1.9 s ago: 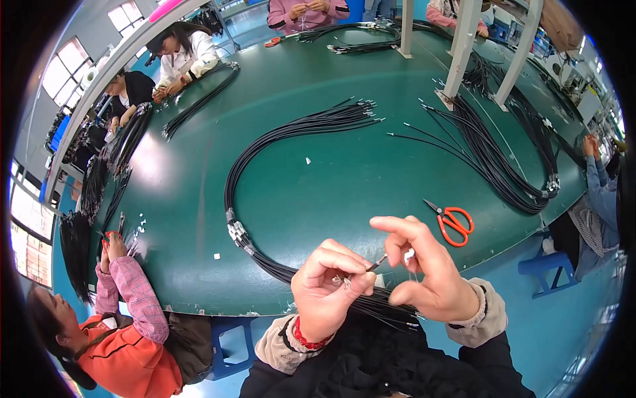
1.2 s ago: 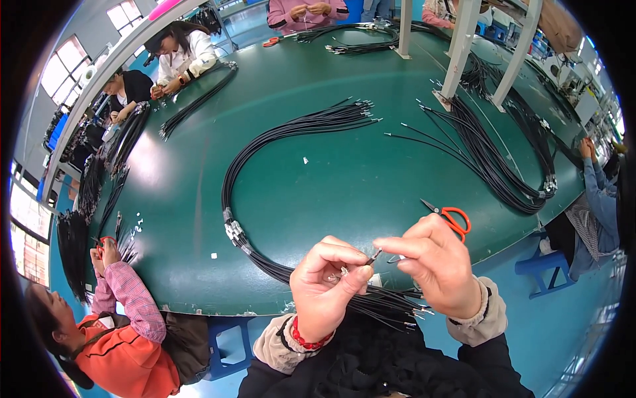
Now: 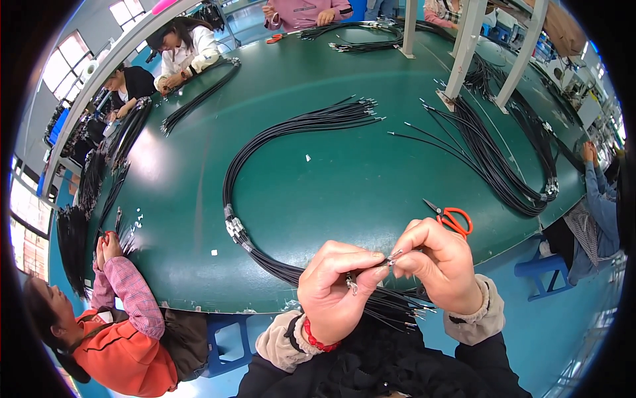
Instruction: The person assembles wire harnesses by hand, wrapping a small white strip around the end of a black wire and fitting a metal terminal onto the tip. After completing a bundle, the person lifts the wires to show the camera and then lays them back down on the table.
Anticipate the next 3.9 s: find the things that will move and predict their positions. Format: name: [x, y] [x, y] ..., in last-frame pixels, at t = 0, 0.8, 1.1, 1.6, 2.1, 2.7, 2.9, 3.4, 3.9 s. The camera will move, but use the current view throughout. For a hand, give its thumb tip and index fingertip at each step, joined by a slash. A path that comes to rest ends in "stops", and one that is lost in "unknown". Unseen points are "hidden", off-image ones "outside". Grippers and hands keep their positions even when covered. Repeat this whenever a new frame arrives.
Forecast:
black wire with metal tip: [384, 263] [401, 267] [394, 269] [396, 272] [397, 268] [400, 267] [401, 269] [411, 278] [410, 279]
small white strip: [394, 257] [409, 262] [409, 266] [425, 265] [438, 267] [426, 263] [429, 265] [441, 275] [430, 276]
left hand: [384, 269]/[373, 255] [395, 273]/[386, 268] [398, 276]/[385, 259] [401, 275]/[394, 264] [404, 273]/[396, 261] [403, 271]/[397, 254] [403, 272]/[398, 258] [411, 280]/[408, 269] [410, 280]/[402, 271]

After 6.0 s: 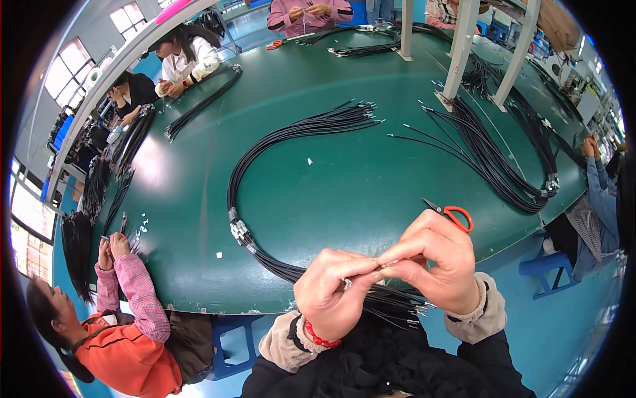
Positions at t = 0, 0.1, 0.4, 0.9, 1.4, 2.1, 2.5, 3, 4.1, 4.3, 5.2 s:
black wire with metal tip: [380, 268] [380, 268] [389, 272] [383, 263] [388, 264] [383, 271] [387, 273] [399, 274] [385, 265] [388, 260] [394, 245]
small white strip: hidden hidden hidden hidden hidden hidden hidden [427, 248] [443, 252] [441, 253] [425, 234]
left hand: [375, 266]/[373, 260] [376, 267]/[374, 261] [387, 273]/[386, 265] [386, 266]/[377, 260] [390, 268]/[383, 258] [381, 271]/[377, 263] [386, 275]/[384, 268] [400, 276]/[400, 272] [385, 270]/[382, 259] [391, 265]/[388, 254] [391, 253]/[389, 244]
right hand: [384, 272]/[385, 261] [384, 272]/[387, 260] [389, 275]/[399, 260] [388, 264]/[395, 254] [392, 268]/[406, 255] [390, 275]/[406, 265] [394, 274]/[404, 263] [404, 276]/[405, 258] [401, 278]/[398, 246] [392, 277]/[397, 255] [418, 249]/[410, 230]

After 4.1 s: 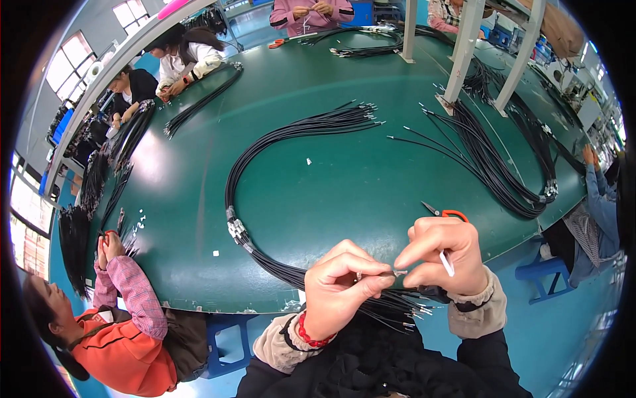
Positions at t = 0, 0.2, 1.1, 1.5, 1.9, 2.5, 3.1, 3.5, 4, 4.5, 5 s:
black wire with metal tip: [386, 274] [389, 269] [395, 253] [401, 248] [407, 250] [414, 254] [418, 256] [415, 258] [419, 261] [428, 259] [418, 263]
small white strip: [446, 263] [443, 262] [428, 243] [428, 243] [441, 256] [436, 256] [439, 252] [440, 247] [436, 257] [452, 260] [467, 263]
left hand: [385, 278]/[383, 268] [392, 273]/[389, 262] [391, 261]/[390, 252] [399, 254]/[396, 245] [404, 258]/[403, 246] [404, 259]/[399, 254] [408, 265]/[408, 255] [413, 265]/[404, 260] [415, 267]/[411, 265] [415, 267]/[418, 257] [411, 265]/[410, 259]
right hand: [402, 288]/[400, 256] [392, 286]/[398, 263] [420, 258]/[412, 239] [424, 246]/[426, 246] [418, 272]/[438, 257] [414, 281]/[429, 261] [416, 272]/[432, 258] [416, 256]/[423, 242] [419, 273]/[424, 255] [422, 272]/[433, 254] [414, 274]/[442, 257]

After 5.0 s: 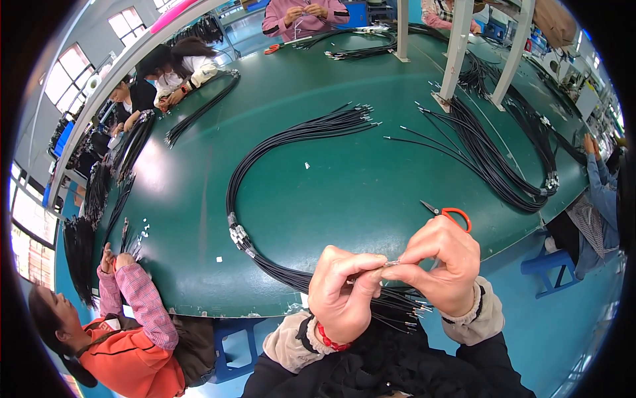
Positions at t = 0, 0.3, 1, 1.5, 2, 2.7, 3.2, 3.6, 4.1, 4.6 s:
black wire with metal tip: [386, 265] [382, 266] [380, 280] [376, 282] [376, 279] [378, 282] [374, 287] [369, 290] [364, 281] [365, 281]
small white strip: [435, 265] [435, 266] [433, 268] [425, 266] [425, 269] [435, 279] [421, 274] [420, 285] [419, 274] [418, 274]
left hand: [380, 266]/[377, 261] [375, 269]/[372, 261] [383, 285]/[387, 271] [373, 284]/[382, 274] [378, 282]/[373, 274] [378, 284]/[373, 274] [370, 291]/[372, 284] [369, 290]/[368, 284] [368, 285]/[359, 281] [367, 283]/[366, 276]
right hand: [381, 275]/[408, 259] [381, 273]/[405, 263] [384, 291]/[400, 270] [378, 292]/[393, 272] [380, 293]/[393, 277] [386, 293]/[400, 279] [376, 292]/[392, 277] [372, 295]/[374, 282] [370, 279]/[376, 268] [371, 282]/[374, 273]

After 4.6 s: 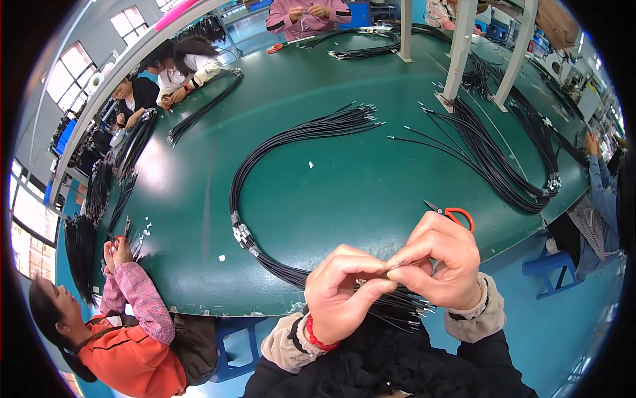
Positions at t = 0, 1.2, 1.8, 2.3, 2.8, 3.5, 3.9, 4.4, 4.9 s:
black wire with metal tip: [384, 275] [393, 284] [390, 281] [384, 283] [385, 286] [407, 286] [414, 281] [421, 282] [403, 281]
small white strip: [435, 267] [451, 290] hidden hidden hidden [420, 293] [423, 287] [429, 288] [421, 276]
left hand: [384, 276]/[383, 269] [393, 285]/[381, 283] [387, 285]/[385, 280] [385, 289]/[384, 281] [385, 288]/[378, 285] [398, 287]/[398, 284] unknown
right hand: [390, 275]/[393, 266] [404, 291]/[411, 279] [393, 280]/[396, 267] [385, 287]/[389, 274] [391, 290]/[398, 275] [426, 282]/[424, 277] [431, 280]/[430, 277] [440, 277]/[438, 276] [417, 290]/[418, 276]

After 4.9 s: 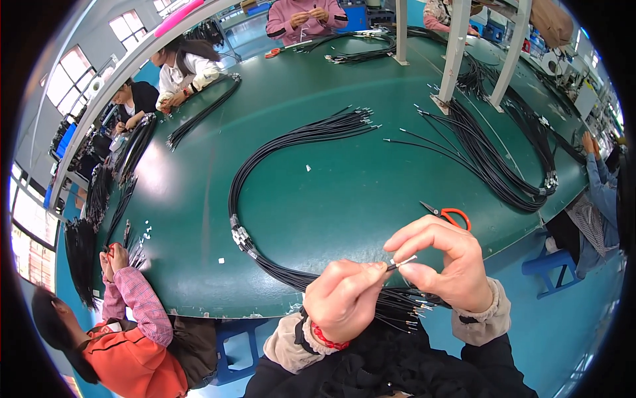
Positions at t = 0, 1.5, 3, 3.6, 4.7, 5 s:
black wire with metal tip: [392, 267] [373, 296] [384, 284] [367, 277] [344, 276] [354, 270]
small white strip: [406, 261] hidden hidden [420, 272] [382, 272] [392, 272]
left hand: [381, 272]/[380, 265] [367, 295]/[369, 295] [382, 293]/[381, 286] [376, 281]/[374, 268] [346, 280]/[343, 273] [357, 274]/[354, 266]
right hand: [404, 274]/[404, 261] [380, 298]/[378, 282] [388, 287]/[392, 276] [378, 295]/[380, 275] [346, 281]/[348, 265] [354, 275]/[358, 263]

